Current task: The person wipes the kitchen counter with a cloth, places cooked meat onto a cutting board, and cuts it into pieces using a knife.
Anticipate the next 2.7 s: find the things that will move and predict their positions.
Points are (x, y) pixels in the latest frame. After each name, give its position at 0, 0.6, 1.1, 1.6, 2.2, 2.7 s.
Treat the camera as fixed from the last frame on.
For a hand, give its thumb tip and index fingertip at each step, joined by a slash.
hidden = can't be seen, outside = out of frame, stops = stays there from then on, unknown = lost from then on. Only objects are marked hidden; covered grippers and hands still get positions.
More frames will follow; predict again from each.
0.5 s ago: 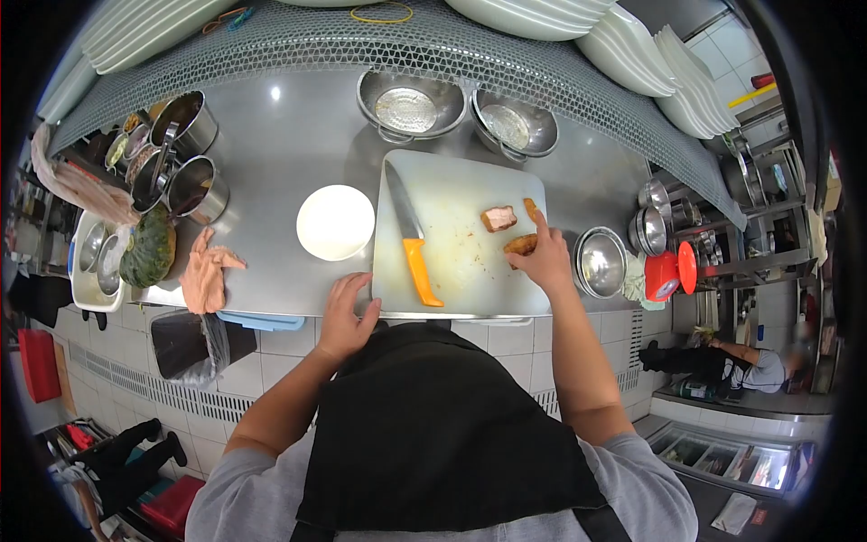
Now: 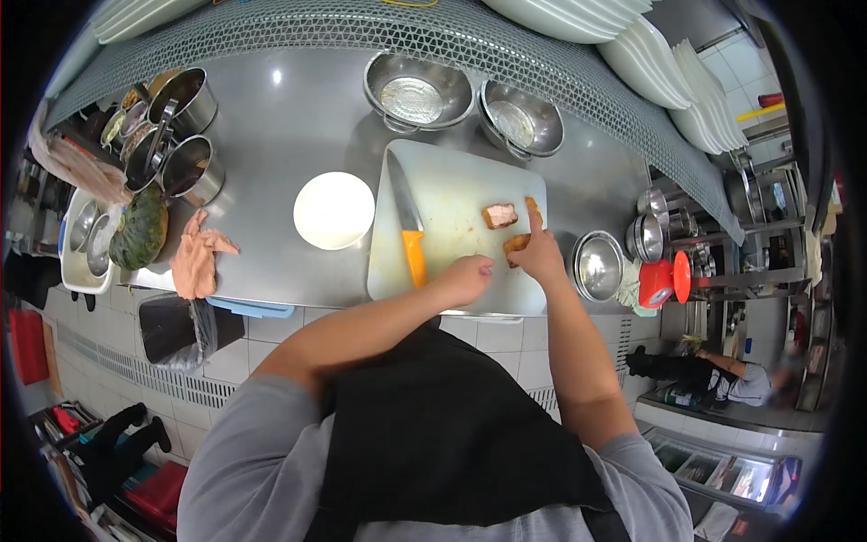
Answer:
golden-brown cooked meat piece: (518, 244) (524, 240) (502, 206) (505, 208) (523, 249) (523, 252)
cooked meat chunk with pale cut face: (500, 215) (500, 215) (495, 217) (491, 218) (513, 234) (518, 241)
left hand: (488, 275)/(491, 263) (510, 266)/(518, 262) (484, 225)/(490, 216) (476, 223)/(500, 194) (495, 243)/(516, 224) (498, 250)/(523, 227)
right hand: (512, 259)/(534, 210) (517, 255)/(537, 210) (498, 221)/(517, 180) (498, 221)/(519, 183) (513, 262)/(547, 220) (517, 268)/(544, 222)

